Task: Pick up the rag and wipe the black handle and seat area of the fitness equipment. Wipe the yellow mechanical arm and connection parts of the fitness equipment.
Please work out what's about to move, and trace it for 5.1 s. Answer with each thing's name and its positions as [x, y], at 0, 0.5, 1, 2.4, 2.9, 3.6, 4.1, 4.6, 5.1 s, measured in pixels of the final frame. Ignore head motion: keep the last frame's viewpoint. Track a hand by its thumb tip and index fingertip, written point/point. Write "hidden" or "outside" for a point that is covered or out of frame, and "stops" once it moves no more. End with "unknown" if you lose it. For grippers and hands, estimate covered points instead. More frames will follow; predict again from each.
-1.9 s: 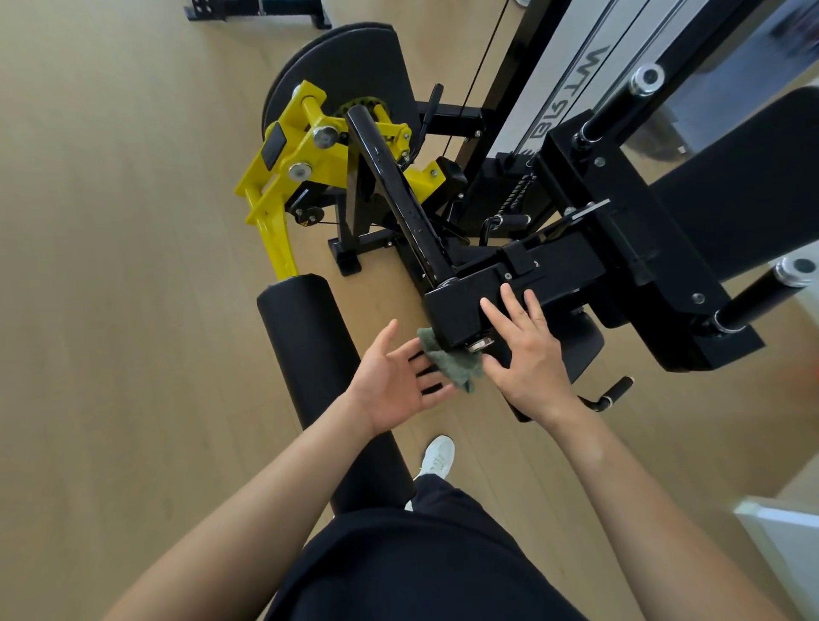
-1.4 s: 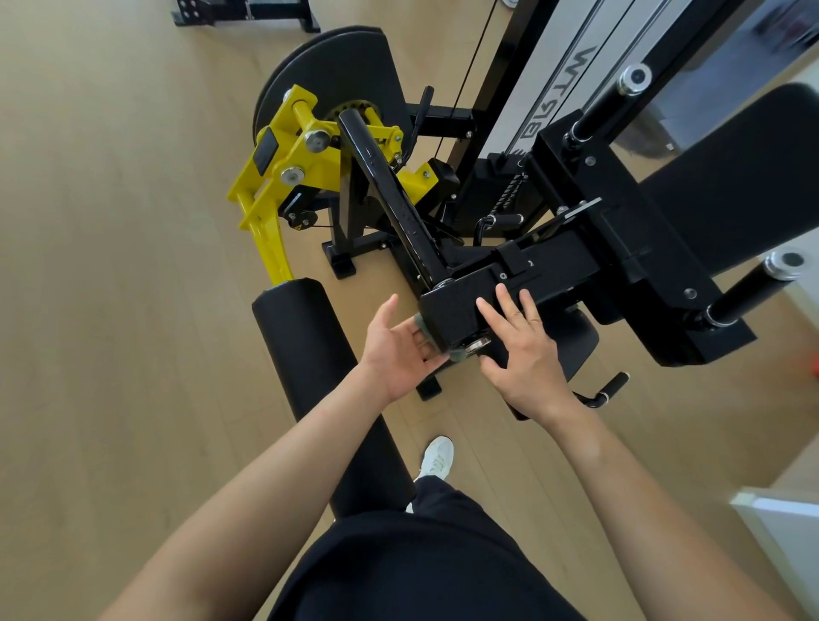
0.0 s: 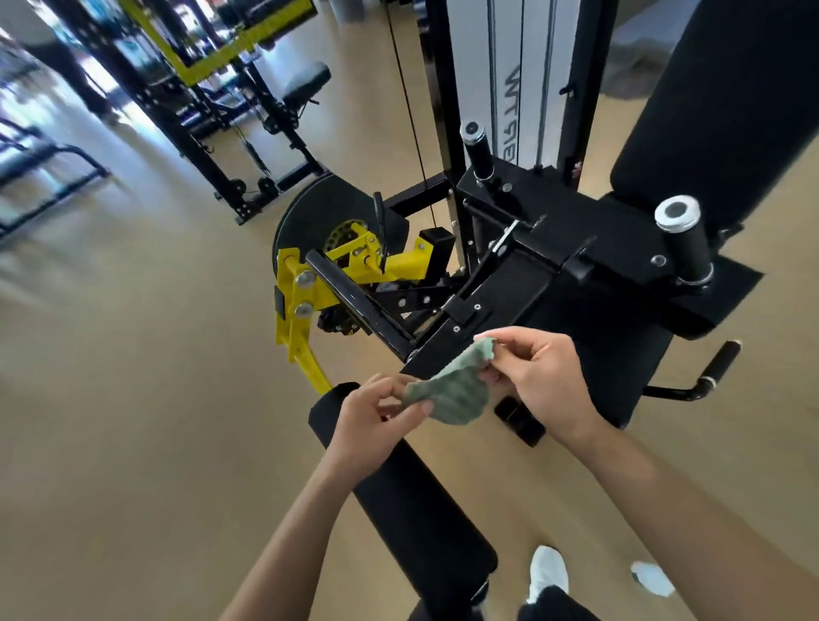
gray-green cleaning rag: [454, 388] [440, 341] [415, 382] [360, 302] [325, 274] [377, 323] [385, 327] [361, 308] [327, 277]
left hand: [432, 403]/[423, 407] [420, 343]/[423, 325] [394, 392]/[396, 380] [343, 299]/[354, 283] [314, 272]/[325, 254] [365, 314]/[379, 307] [403, 332]/[413, 331] [369, 307]/[382, 305] [323, 269]/[333, 264]
right hand: [489, 346]/[473, 343] [450, 354]/[457, 332] [412, 413]/[416, 399] [361, 323]/[374, 299] [328, 285]/[338, 266] [381, 344]/[391, 332] [389, 350]/[398, 348] [370, 316]/[374, 318] [328, 278]/[339, 284]

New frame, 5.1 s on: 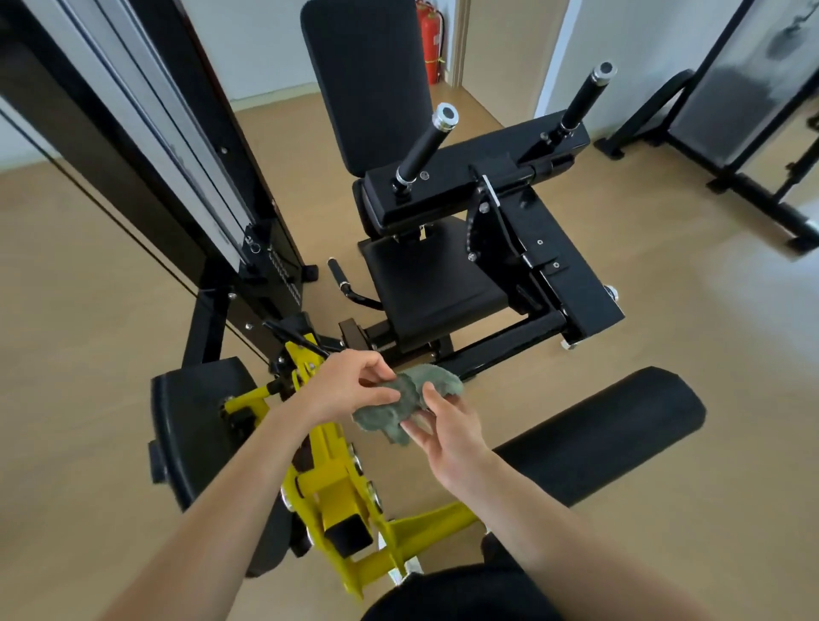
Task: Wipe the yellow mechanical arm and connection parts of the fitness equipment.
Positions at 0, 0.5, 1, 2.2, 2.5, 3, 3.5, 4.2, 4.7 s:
gray-green cleaning rag: [409, 397] [450, 378] [534, 337] [395, 488] [405, 463] [395, 387] [458, 499] [419, 537] [437, 525]
left hand: [399, 398]/[393, 383] [429, 388]/[426, 368] [519, 343]/[515, 321] [384, 491]/[379, 506] [386, 467]/[380, 462] [377, 406]/[378, 396] [439, 513]/[435, 506] [408, 566]/[414, 574] [435, 532]/[437, 549]
right hand: [419, 391]/[423, 386] [472, 371]/[478, 371] [551, 336]/[561, 330] [412, 474]/[408, 465] [428, 446]/[426, 443] [413, 388]/[394, 372] [473, 487]/[462, 479] [441, 542]/[426, 526] [449, 513]/[441, 517]

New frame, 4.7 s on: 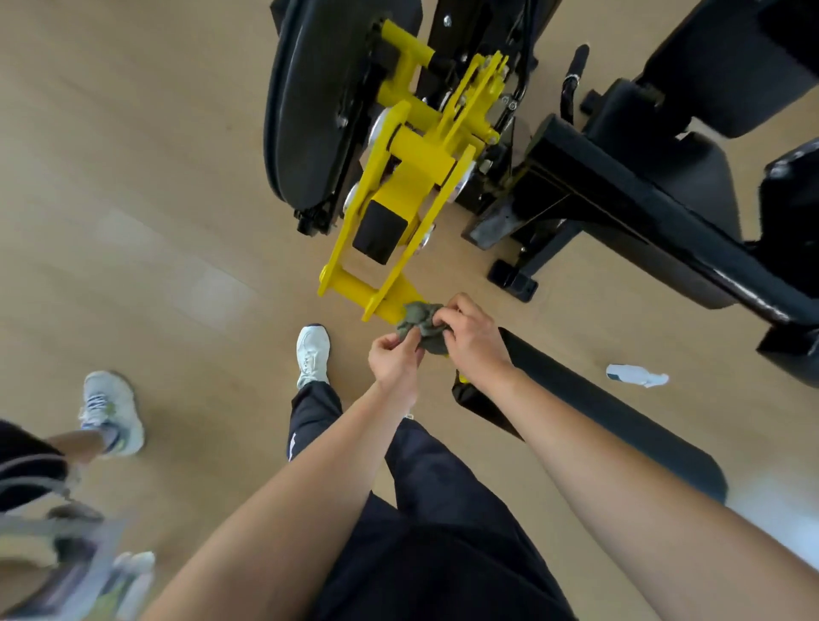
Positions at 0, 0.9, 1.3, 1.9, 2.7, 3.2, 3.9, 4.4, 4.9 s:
gray-green cleaning rag: [425, 325] [403, 309] [442, 340] [367, 313] [409, 271] [390, 206] [327, 280] [338, 200] [327, 253]
left hand: [415, 328]/[403, 338] [385, 311]/[381, 323] [432, 339]/[425, 348] [343, 305]/[340, 309] [388, 275]/[394, 274] [380, 227]/[368, 210] [315, 280]/[321, 279] [340, 212]/[345, 203] [327, 254]/[338, 256]
right hand: [447, 329]/[437, 324] [415, 302]/[405, 286] [463, 342]/[456, 336] [384, 321]/[389, 304] [425, 266]/[429, 258] [396, 215]/[404, 196] [323, 297]/[321, 275] [395, 232]/[424, 196] [402, 247]/[440, 208]

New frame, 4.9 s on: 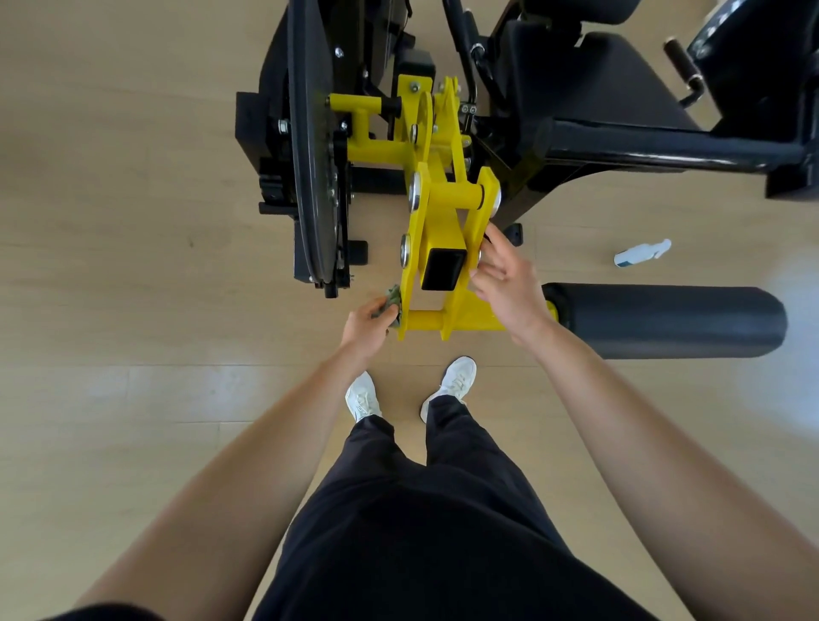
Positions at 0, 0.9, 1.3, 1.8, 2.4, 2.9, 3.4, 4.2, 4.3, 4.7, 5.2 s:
gray-green cleaning rag: [390, 305] [398, 174] [391, 255] [387, 318] [446, 344] [486, 271] [480, 158] [480, 270] [506, 306] [492, 273] [467, 343]
left hand: [393, 306]/[398, 302] [407, 195]/[392, 165] [394, 279]/[392, 259] [390, 336]/[391, 330] [447, 371]/[447, 344] [429, 208]/[402, 166] [420, 197]/[417, 164] [426, 195]/[421, 161] [433, 200]/[426, 161] [452, 277]/[458, 177] [450, 274]/[461, 177]
right hand: [473, 271]/[482, 225] [474, 274]/[467, 223] [467, 277]/[480, 227] [471, 294]/[484, 240] [449, 359]/[444, 343] [483, 271]/[480, 268] [486, 186]/[484, 156] [500, 288]/[486, 271] [510, 317]/[497, 310] [500, 278]/[487, 266] [472, 347]/[465, 345]

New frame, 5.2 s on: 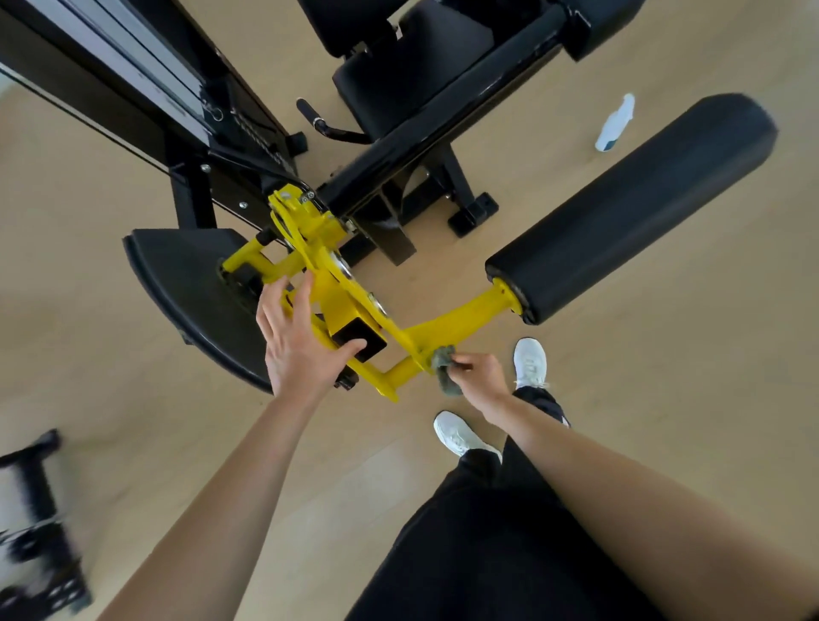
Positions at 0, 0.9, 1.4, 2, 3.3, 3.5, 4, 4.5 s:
gray-green cleaning rag: [445, 369] [428, 349] [488, 334] [463, 368] [395, 363] [393, 365] [419, 371] [376, 328]
right hand: [452, 368]/[443, 373] [431, 368]/[428, 359] [508, 316]/[491, 309] [474, 351]/[458, 356] [405, 404]/[387, 365] [404, 395]/[386, 368] [424, 369]/[418, 371] [374, 343]/[371, 311]

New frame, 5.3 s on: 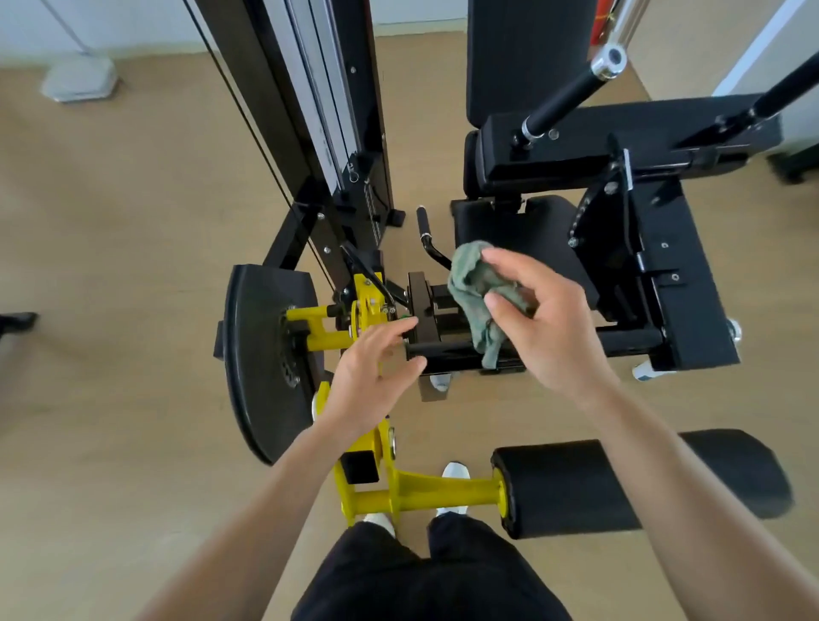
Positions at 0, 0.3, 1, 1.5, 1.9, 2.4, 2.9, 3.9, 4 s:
gray-green cleaning rag: [481, 294] [413, 345] [501, 354] [433, 353] [451, 429] [441, 388] [442, 406] [468, 382] [475, 382]
left hand: [418, 359]/[417, 322] [395, 343]/[399, 311] [493, 360]/[481, 348] [424, 364]/[413, 359] [436, 425]/[422, 411] [433, 392]/[422, 393] [436, 408]/[430, 406] [451, 393]/[443, 393] [462, 389]/[453, 389]
right hand: [492, 296]/[485, 249] [432, 364]/[416, 323] [511, 377]/[509, 350] [447, 374]/[441, 356] [463, 419]/[457, 407] [447, 394]/[449, 386] [447, 402]/[447, 396] [480, 376]/[472, 380] [488, 376]/[478, 381]

